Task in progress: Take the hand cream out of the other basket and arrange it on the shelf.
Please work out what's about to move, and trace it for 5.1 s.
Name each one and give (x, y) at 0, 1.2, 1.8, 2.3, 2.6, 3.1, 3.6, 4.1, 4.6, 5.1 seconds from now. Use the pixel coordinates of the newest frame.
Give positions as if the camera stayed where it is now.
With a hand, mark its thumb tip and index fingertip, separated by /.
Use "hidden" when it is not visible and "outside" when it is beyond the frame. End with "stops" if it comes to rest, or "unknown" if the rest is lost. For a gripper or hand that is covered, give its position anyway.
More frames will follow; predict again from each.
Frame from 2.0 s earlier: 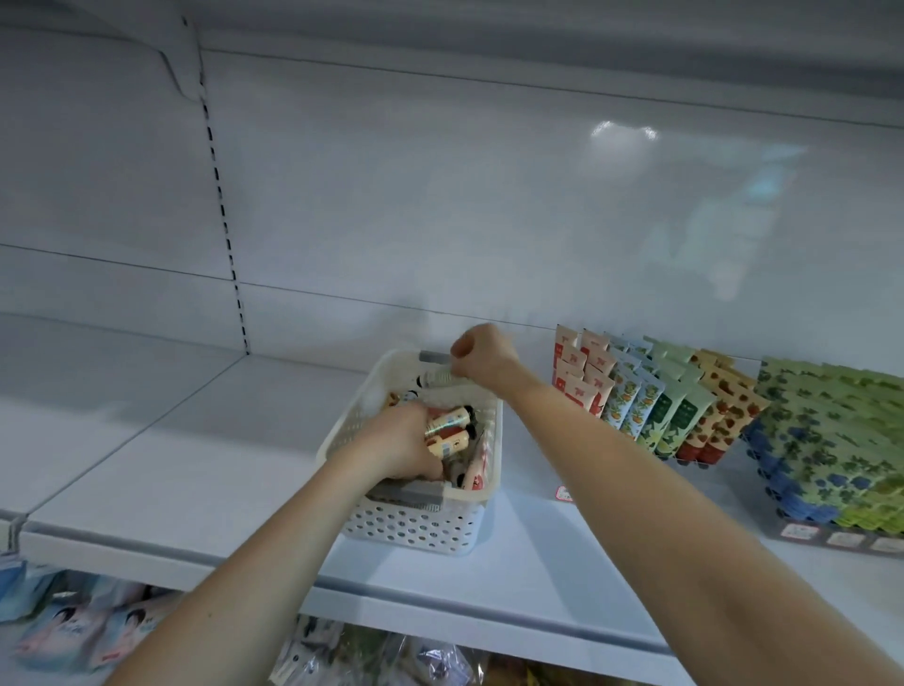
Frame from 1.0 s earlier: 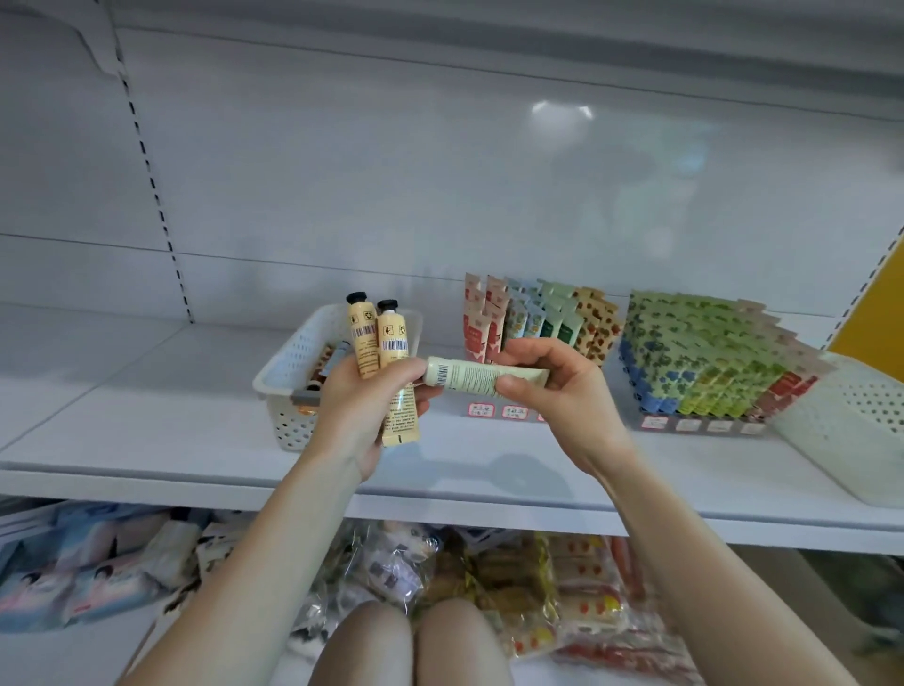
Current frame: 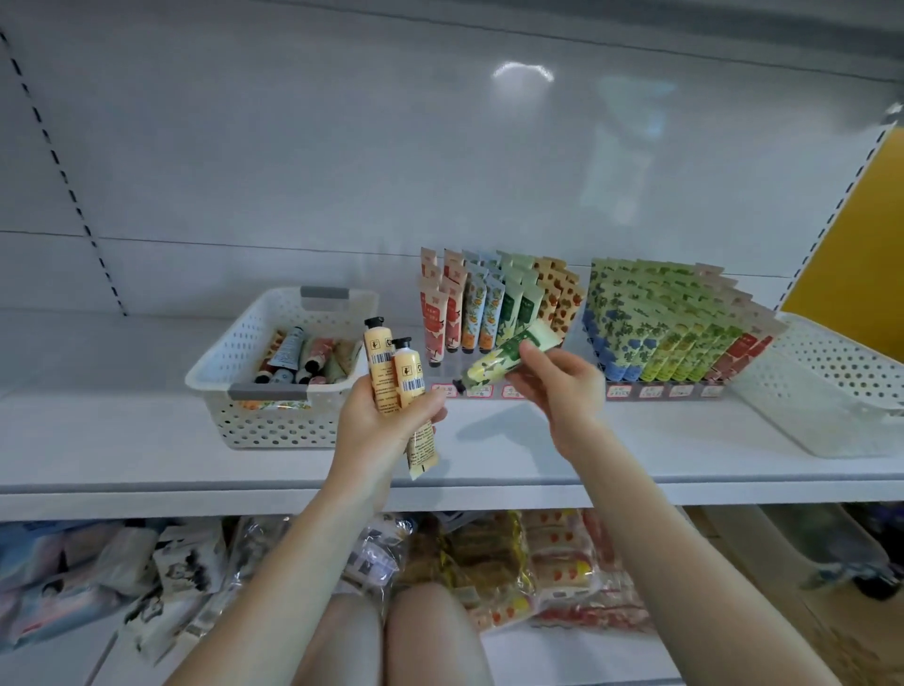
green hand cream tube: (507, 358) (528, 310) (529, 309) (529, 305) (530, 305) (531, 303) (528, 308) stops
yellow strawberry hand cream tube: (412, 406) (424, 394) (421, 395) (419, 395) (421, 398) (421, 396) (426, 391) (446, 399) (449, 391) (454, 384)
yellow strawberry hand cream tube: (381, 371) (398, 362) (395, 363) (395, 363) (396, 367) (395, 363) (397, 358) (416, 363) (365, 375) (360, 351)
left hand: (444, 390)/(422, 378) (444, 372)/(435, 366) (444, 375)/(433, 367) (442, 373)/(431, 365) (442, 377)/(433, 370) (444, 377)/(433, 369) (450, 374)/(439, 362) (476, 388)/(461, 369) (428, 394)/(403, 381) (417, 362)/(387, 362)
right hand: (520, 346)/(518, 364) (518, 314)/(533, 325) (517, 314)/(525, 326) (515, 319)/(524, 332) (512, 319)/(522, 331) (510, 319)/(522, 330) (521, 303)/(533, 299) (454, 328)/(450, 347) (501, 331)/(481, 334) (514, 355)/(495, 365)

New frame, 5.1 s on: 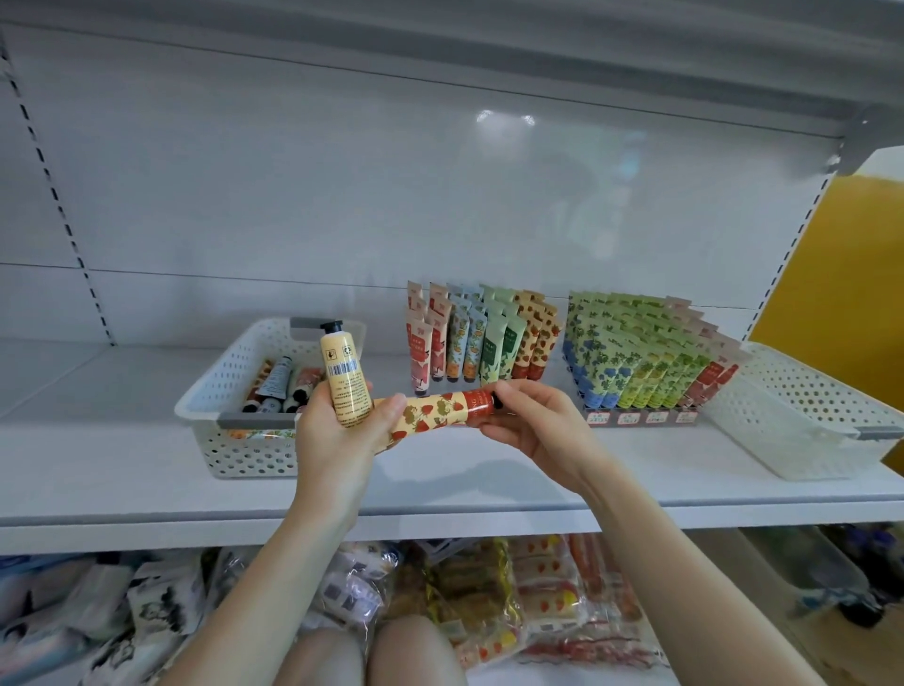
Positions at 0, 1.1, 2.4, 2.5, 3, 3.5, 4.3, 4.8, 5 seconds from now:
yellow strawberry hand cream tube: (436, 412) (422, 427) (526, 401) (526, 404) (563, 348) (538, 349) (531, 353) stops
yellow strawberry hand cream tube: (346, 380) (400, 343) (467, 421) (474, 425) (457, 421) (441, 420) (435, 418) (439, 407) (461, 410)
left hand: (401, 391)/(373, 392) (435, 369)/(414, 348) (500, 439)/(479, 416) (504, 444)/(480, 416) (483, 433)/(468, 424) (464, 430)/(450, 423) (457, 422)/(445, 418) (452, 414)/(449, 403) (468, 420)/(467, 403)
right hand: (493, 384)/(475, 393) (429, 419)/(421, 402) (518, 401)/(524, 407) (518, 405)/(525, 411) (559, 352)/(570, 355) (536, 357)/(545, 356) (528, 360)/(538, 361) (549, 339)/(555, 338) (501, 356)/(496, 377)

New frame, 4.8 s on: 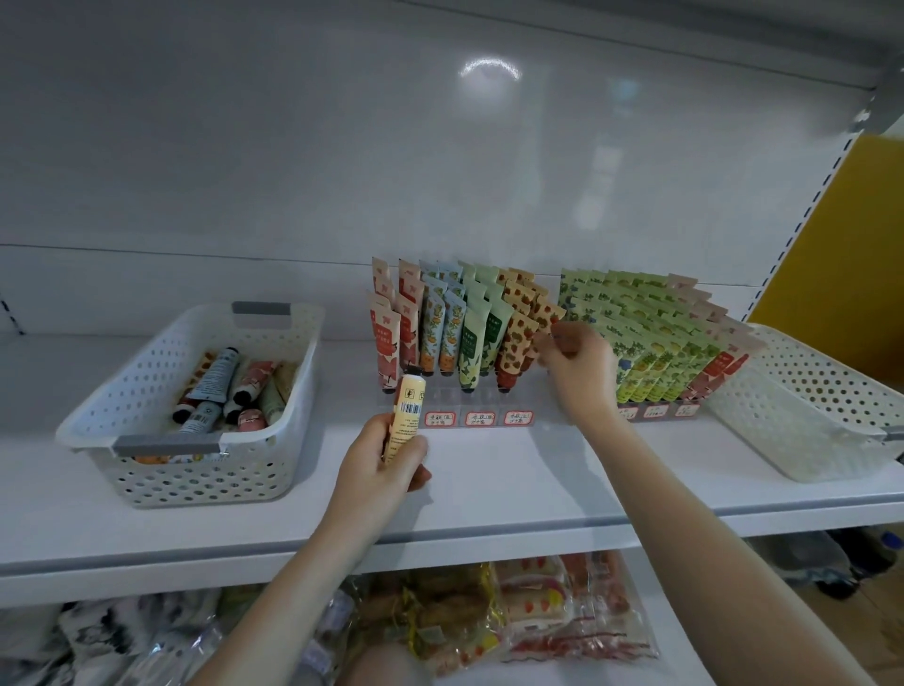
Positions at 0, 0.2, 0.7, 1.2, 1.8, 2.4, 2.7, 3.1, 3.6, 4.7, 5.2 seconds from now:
yellow strawberry hand cream tube: (405, 420) (432, 425) (422, 438) (504, 418) (555, 338) (538, 346) stops
left hand: (422, 426)/(418, 412) (441, 436)/(440, 414) (388, 431)/(384, 422) (462, 406)/(455, 371) (449, 478)/(437, 500) (452, 479)/(443, 497) (452, 478)/(444, 495) (451, 475)/(449, 477) (456, 470)/(448, 485) (217, 360)/(216, 375) unknown
right hand: (539, 329)/(545, 327) (482, 356)/(475, 381) (482, 421)/(471, 413) (507, 443)/(509, 430) (544, 356)/(554, 356) (530, 365)/(536, 367) (531, 367)/(537, 367) (534, 370)/(543, 375) (537, 373)/(549, 376) (262, 334)/(267, 348) unknown

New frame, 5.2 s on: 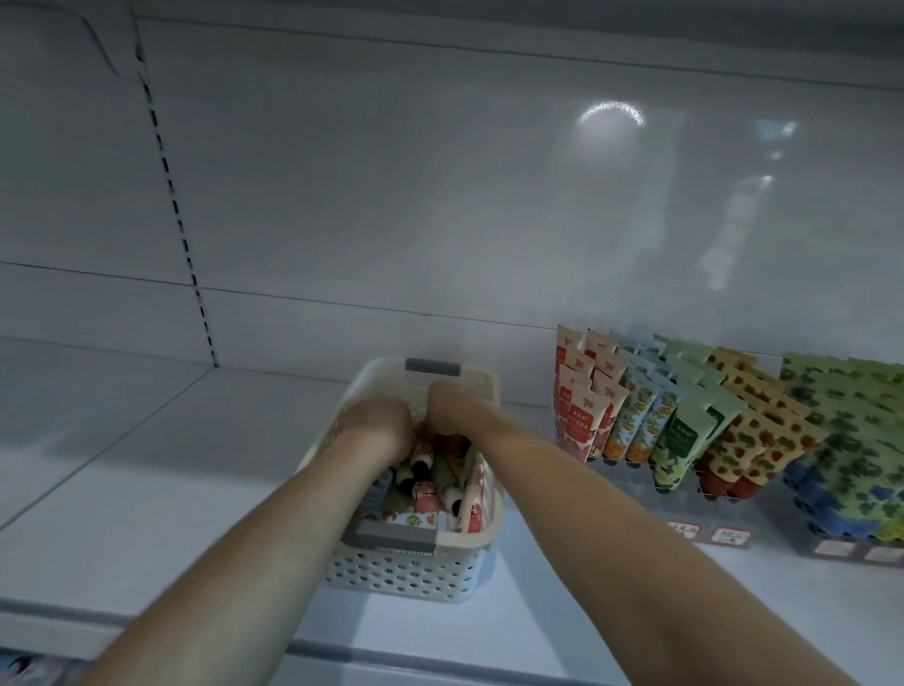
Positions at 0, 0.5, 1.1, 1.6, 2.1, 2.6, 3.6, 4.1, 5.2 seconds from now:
pink hand cream tube: (433, 436) (442, 424) (479, 360) (615, 369) (728, 410) (634, 434) (621, 436) (615, 443) (635, 458)
light blue and orange hand cream tube: hidden hidden (418, 428) (435, 351) (525, 457) (556, 597) (558, 588) (566, 591) (582, 578)
yellow strawberry hand cream tube: hidden hidden hidden (416, 353) (538, 566) outside (557, 675) (566, 673) (580, 659)

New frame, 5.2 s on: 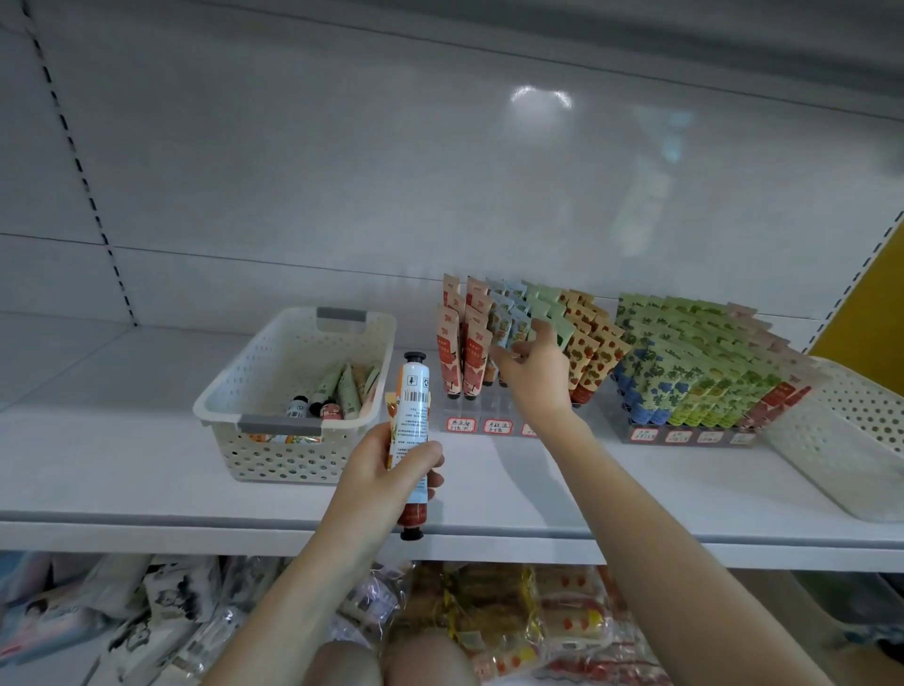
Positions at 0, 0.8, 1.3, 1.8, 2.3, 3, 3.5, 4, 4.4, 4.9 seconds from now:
light blue and orange hand cream tube: (412, 426) (455, 406) (425, 410) (474, 470) (539, 397) (506, 352) stops
yellow strawberry hand cream tube: (410, 477) (394, 464) (346, 445) (410, 440) (399, 455) (385, 438) (395, 443) (397, 443) (398, 429) (435, 403)
left hand: (436, 436)/(426, 417) (424, 410)/(440, 418) (396, 416)/(383, 401) (455, 447)/(440, 437) (430, 418)/(428, 422) (405, 405)/(407, 406) (413, 411)/(413, 409) (414, 410)/(416, 406) (398, 386)/(412, 381) (436, 365)/(453, 356)
right hand: (495, 341)/(526, 318) (485, 340)/(470, 336) (489, 383)/(472, 376) (494, 486)/(484, 468) (526, 401)/(535, 414) (504, 358)/(520, 356) (500, 363)/(512, 359) (498, 364)/(512, 361) (513, 363)/(522, 347) (449, 454)/(446, 438)

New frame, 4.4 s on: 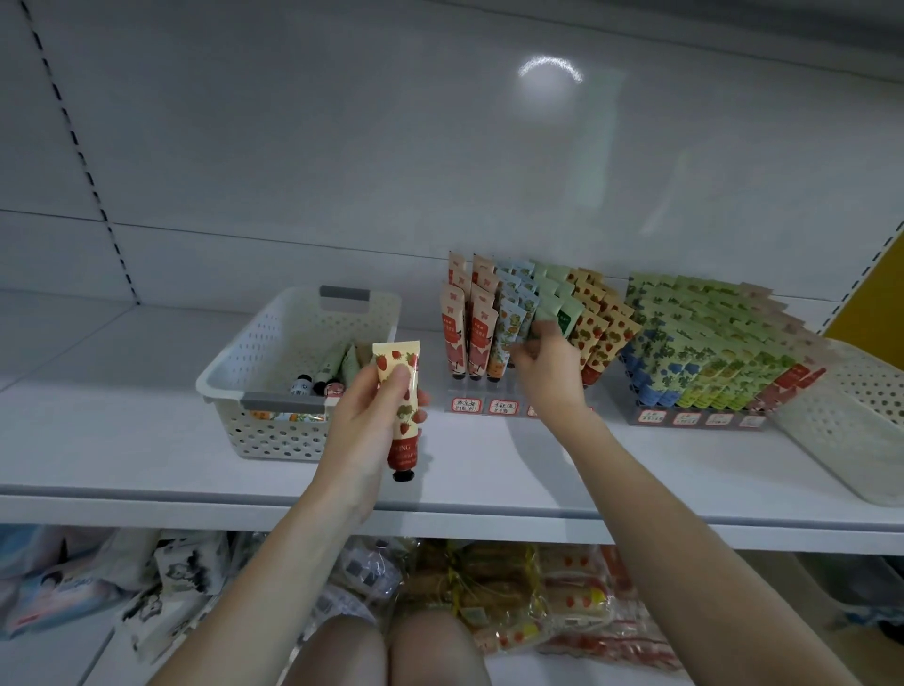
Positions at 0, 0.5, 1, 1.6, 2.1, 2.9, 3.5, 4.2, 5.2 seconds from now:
yellow strawberry hand cream tube: (401, 407) (438, 378) (517, 417) (619, 351) (588, 355) (586, 358) (589, 359) (584, 354) (584, 354)
left hand: (401, 364)/(416, 359) (440, 341)/(458, 332) (519, 360)/(529, 350) (487, 460)/(470, 465) (486, 463)/(470, 467) (485, 459)/(473, 446) (493, 447)/(483, 443) (316, 358)/(301, 354) (319, 370)/(312, 378)
right hand: (518, 342)/(528, 327) (453, 433)/(450, 416) (505, 445)/(507, 424) (608, 372)/(618, 382) (581, 377)/(590, 386) (577, 382)/(585, 386) (591, 364)/(600, 357) (363, 312)/(361, 316) (334, 367)/(341, 354)

